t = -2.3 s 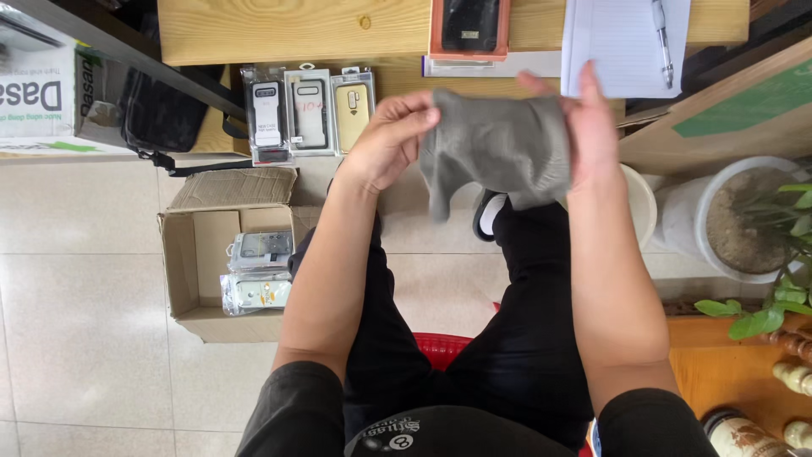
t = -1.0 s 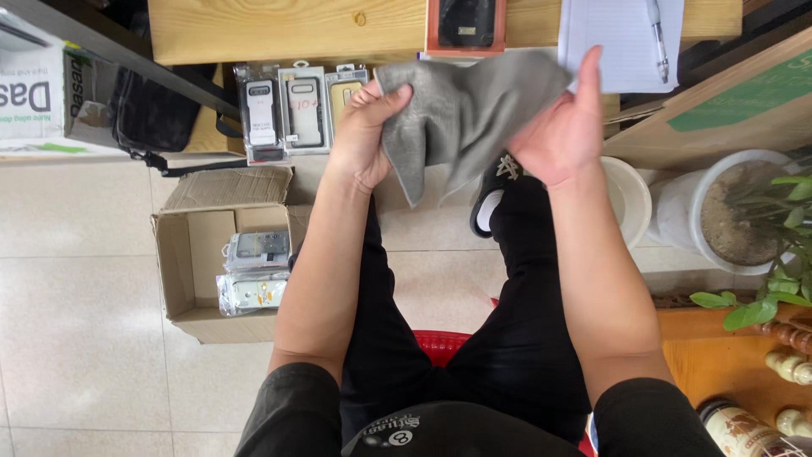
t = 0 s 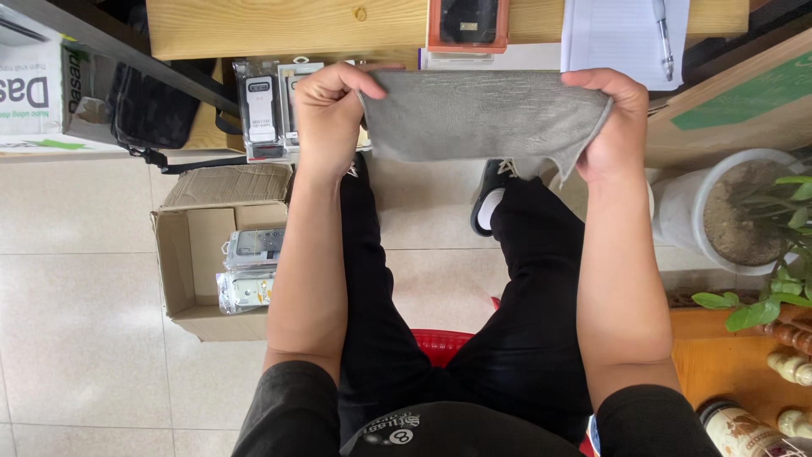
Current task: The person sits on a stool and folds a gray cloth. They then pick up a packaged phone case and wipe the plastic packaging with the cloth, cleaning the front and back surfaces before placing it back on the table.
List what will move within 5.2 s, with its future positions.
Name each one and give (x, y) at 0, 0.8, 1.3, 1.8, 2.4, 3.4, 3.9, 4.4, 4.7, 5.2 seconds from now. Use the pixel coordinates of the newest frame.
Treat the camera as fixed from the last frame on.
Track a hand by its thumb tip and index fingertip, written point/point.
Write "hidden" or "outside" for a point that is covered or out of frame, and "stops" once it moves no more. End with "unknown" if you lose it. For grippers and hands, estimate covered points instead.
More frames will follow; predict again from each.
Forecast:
gray cloth: (482, 117) (521, 110) (504, 122) (450, 155) (458, 123) (475, 150) (464, 146) (476, 139) (465, 149) (440, 134)
left hand: (365, 104)/(381, 100) (370, 119)/(391, 124) (401, 141)/(418, 128) (460, 120)/(456, 119) (415, 109)/(414, 111) (479, 154)/(480, 139) (457, 136)/(462, 129) (469, 145)/(468, 129) (457, 136)/(457, 132) (424, 114)/(423, 114)
right hand: (565, 99)/(571, 85) (620, 78)/(635, 78) (564, 106)/(575, 97) (464, 159)/(479, 139) (499, 121)/(505, 108) (491, 143)/(477, 130) (468, 151)/(470, 141) (472, 143)/(473, 144) (472, 151)/(473, 150) (456, 169)/(478, 179)

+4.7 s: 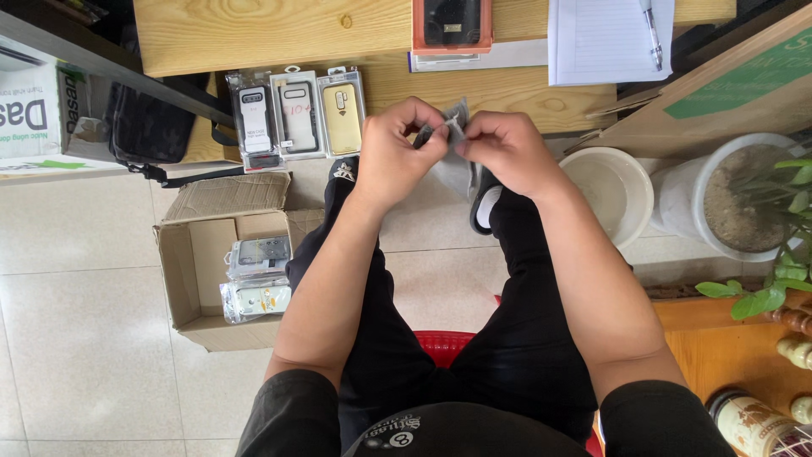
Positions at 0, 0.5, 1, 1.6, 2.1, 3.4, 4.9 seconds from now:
gray cloth: (454, 150) (428, 136) (390, 107) (406, 96) (413, 92) (422, 114) (412, 98)
left hand: (444, 138)/(444, 134) (410, 117)/(409, 118) (325, 85)/(321, 89) (320, 81)/(319, 87) (319, 81)/(317, 87) (408, 113)/(412, 104) (321, 73)/(305, 78)
right hand: (462, 151)/(462, 151) (447, 171)/(469, 179) (481, 138)/(491, 148) (509, 109)/(509, 103) (525, 92)/(528, 81) (460, 147)/(466, 83) (509, 95)/(530, 110)

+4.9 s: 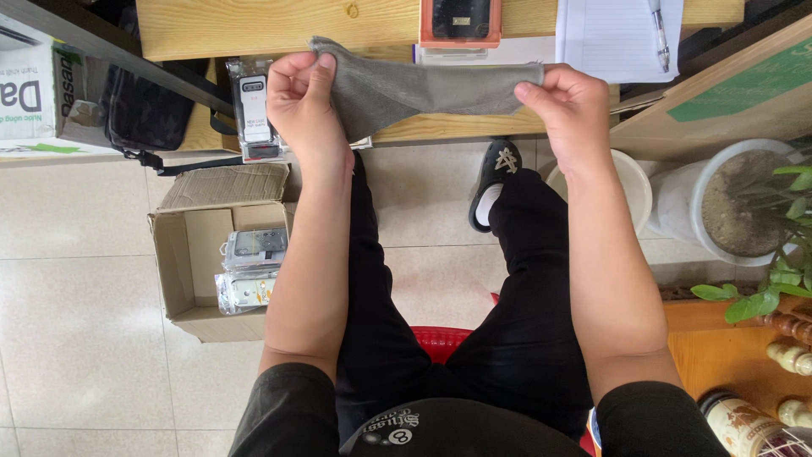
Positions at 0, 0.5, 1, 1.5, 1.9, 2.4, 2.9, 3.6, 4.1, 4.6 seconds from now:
gray cloth: (419, 91) (433, 87) (445, 109) (453, 120) (450, 123) stops
left hand: (327, 63)/(311, 67) (330, 64)/(314, 68) (395, 82)/(381, 72) (422, 96)/(414, 87) (418, 99)/(419, 90) (423, 99)/(424, 94) (430, 106)/(435, 102) (436, 107)/(439, 103) stops
right hand: (516, 93)/(537, 109) (534, 86)/(551, 101) (502, 104)/(522, 112) (486, 113)/(506, 122) (481, 116)/(499, 125) (481, 115)/(495, 124) (477, 119)/(489, 128) (467, 127)/(477, 135) (463, 132)/(474, 138) (461, 132)/(472, 139)

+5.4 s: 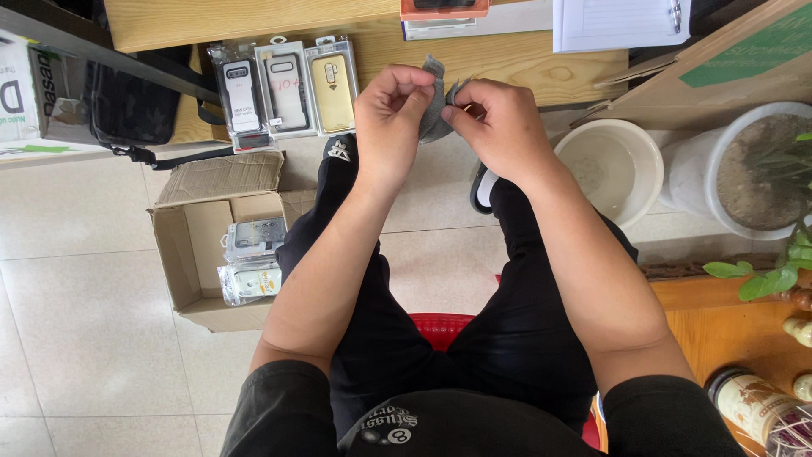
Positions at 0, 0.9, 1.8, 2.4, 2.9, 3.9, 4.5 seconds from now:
gray cloth: (434, 107) (435, 106) (437, 104) (432, 98) (419, 98) (455, 118) (463, 71)
left hand: (428, 92)/(434, 88) (431, 93)/(435, 88) (432, 95)/(437, 90) (421, 88)/(423, 84) (409, 79)/(405, 74) (356, 61)/(357, 47) (326, 48)/(319, 37)
right hand: (449, 117)/(458, 124) (446, 121)/(455, 126) (443, 124)/(451, 125) (438, 128)/(456, 123) (431, 125)/(450, 125) (546, 47)/(556, 80) (617, 17)/(610, 46)

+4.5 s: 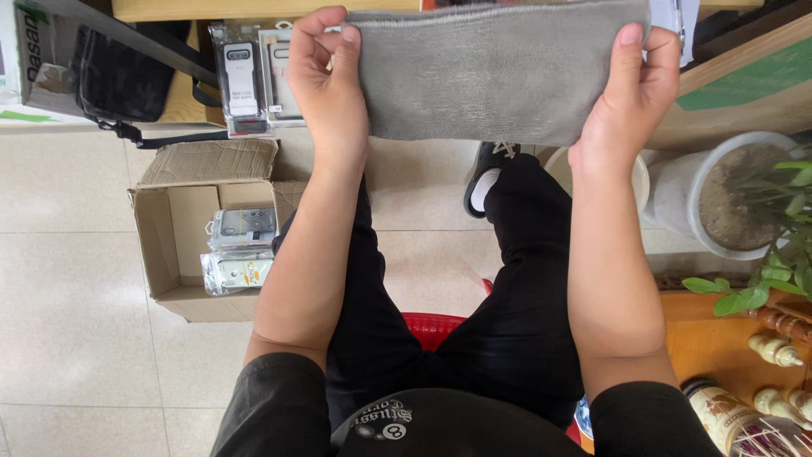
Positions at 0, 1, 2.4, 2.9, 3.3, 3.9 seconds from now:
gray cloth: (485, 74) (463, 92) (462, 98) (465, 99) (466, 91) (463, 102)
left hand: (349, 38)/(343, 25) (451, 90)/(440, 102) (448, 82)/(445, 100) (448, 83)/(443, 101) (432, 71)/(418, 98) (460, 89)/(439, 112)
right hand: (638, 36)/(627, 63) (487, 93)/(496, 90) (477, 99)/(485, 99) (481, 99)/(488, 99) (502, 87)/(511, 97) (472, 104)/(480, 109)

